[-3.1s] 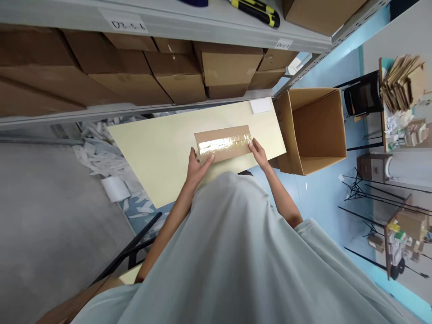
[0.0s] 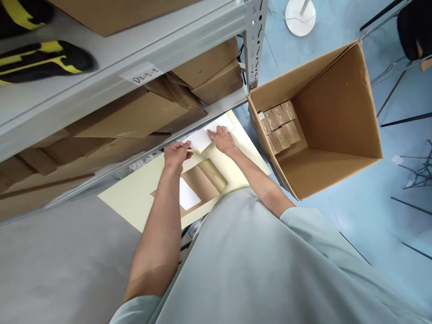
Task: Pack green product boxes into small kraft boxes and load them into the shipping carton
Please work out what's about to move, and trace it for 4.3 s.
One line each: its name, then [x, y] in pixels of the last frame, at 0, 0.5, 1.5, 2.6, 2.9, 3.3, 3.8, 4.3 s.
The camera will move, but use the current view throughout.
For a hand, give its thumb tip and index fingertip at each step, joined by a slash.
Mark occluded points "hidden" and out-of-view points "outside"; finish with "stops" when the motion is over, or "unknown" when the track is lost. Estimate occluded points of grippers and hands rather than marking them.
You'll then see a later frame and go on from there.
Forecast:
white shipping label: [200, 140] [196, 144] [80, 295] outside outside [63, 297] [81, 276] [72, 282]
label backing paper: hidden hidden hidden hidden hidden [91, 251] outside hidden
left hand: [191, 141]/[187, 146] [189, 136]/[185, 143] [91, 260]/[122, 235] [96, 280]/[117, 266] [93, 286]/[114, 272] [102, 270]/[110, 266] outside/[1, 277] unknown
right hand: [218, 138]/[207, 130] [216, 137]/[206, 127] [142, 243]/[172, 230] [105, 272]/[117, 257] [101, 276]/[117, 265] [123, 251]/[134, 247] [106, 267]/[124, 258] [109, 270]/[135, 255]

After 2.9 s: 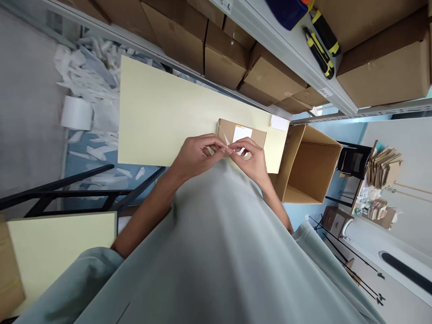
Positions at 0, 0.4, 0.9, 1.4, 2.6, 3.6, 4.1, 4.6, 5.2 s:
white shipping label: [227, 142] [214, 141] [232, 139] [235, 139] [249, 147] [239, 149] [240, 145] [238, 142] [238, 141]
label backing paper: hidden [198, 124] outside hidden hidden hidden hidden hidden hidden
left hand: [230, 150]/[226, 153] [185, 144]/[185, 146] outside unknown
right hand: [226, 148]/[226, 150] [233, 145]/[232, 148] [238, 145]/[238, 150] [246, 148]/[245, 153] [257, 148]/[255, 151] [250, 156]/[248, 161] [247, 146]/[247, 151] [246, 144]/[245, 148] [246, 143]/[245, 146]

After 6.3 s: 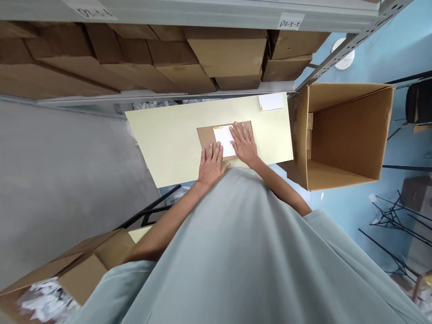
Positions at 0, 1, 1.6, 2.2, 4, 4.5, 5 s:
small taped kraft box: [226, 141] [252, 158] [333, 188] [375, 162] [298, 133] [286, 141] [291, 142]
white shipping label: [225, 140] [253, 158] [336, 189] [380, 161] hidden hidden hidden
left hand: [229, 161]/[223, 145] [227, 172]/[227, 166] [317, 203]/[308, 183] [366, 174]/[358, 159] [300, 129]/[300, 121] [283, 139]/[281, 132] [290, 138]/[286, 131]
right hand: [228, 142]/[229, 127] [274, 183]/[278, 161] [342, 212]/[334, 194] [383, 181]/[376, 174] unknown

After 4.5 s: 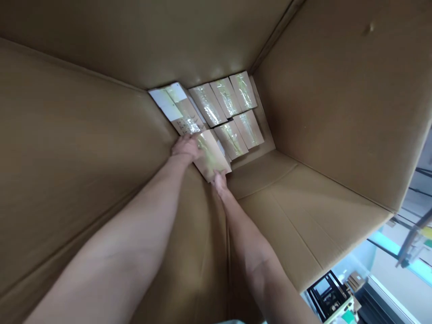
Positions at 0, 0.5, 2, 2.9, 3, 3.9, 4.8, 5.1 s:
small taped kraft box: [210, 154] [221, 154] [263, 121] [292, 144] [292, 144] hidden hidden hidden
left hand: [202, 153]/[195, 135] [214, 148]/[203, 134] [248, 159]/[248, 150] [253, 277]/[266, 235] outside/[254, 308] unknown

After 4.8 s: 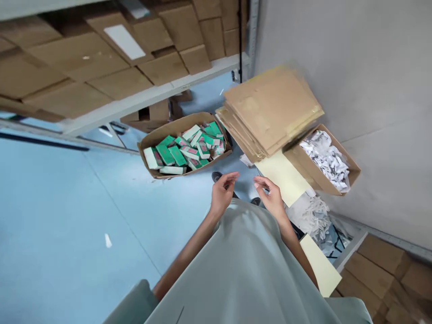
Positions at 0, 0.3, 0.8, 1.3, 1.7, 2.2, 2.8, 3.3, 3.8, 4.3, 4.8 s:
green and pink product box: [209, 140] [209, 140] [209, 140] [206, 140] [195, 133] [176, 126] [268, 272] outside outside [313, 292] [315, 291]
left hand: [234, 180]/[238, 174] [180, 160]/[183, 154] [164, 140]/[162, 135] [192, 146]/[191, 143] [184, 135]/[182, 137] [155, 96]/[171, 99] [293, 269]/[307, 244] outside outside/[326, 311] [307, 291]/[308, 282] outside/[358, 323]
right hand: [255, 184]/[252, 179] [202, 155]/[207, 153] [194, 137]/[204, 135] [206, 141]/[212, 139] [198, 134]/[204, 138] [185, 138]/[183, 144] [243, 289]/[262, 262] outside outside/[313, 320] [307, 286]/[303, 280] outside

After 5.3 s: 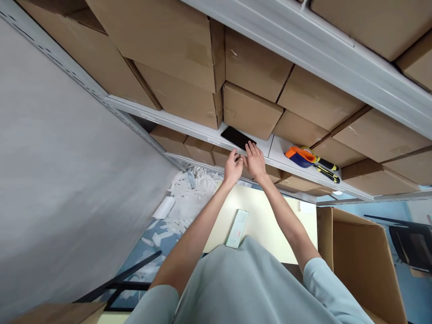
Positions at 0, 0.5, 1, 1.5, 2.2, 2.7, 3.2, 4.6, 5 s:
green and pink product box: [237, 229] [237, 229] [237, 229] [237, 229] [239, 228] [244, 227] [276, 233] [272, 240] [269, 232]
left hand: [243, 158]/[237, 147] [242, 156]/[236, 143] [242, 156]/[237, 143] [243, 160]/[240, 147] [232, 236]/[236, 230] [239, 235]/[238, 231] [268, 249]/[262, 233] [265, 254]/[258, 235] [263, 245]/[252, 229]
right hand: [243, 154]/[245, 143] [239, 147]/[242, 128] [239, 147]/[240, 128] [243, 137]/[239, 125] [235, 235]/[242, 225] [237, 235]/[248, 225] [274, 247]/[269, 221] [271, 242]/[270, 216] [263, 237]/[274, 214]

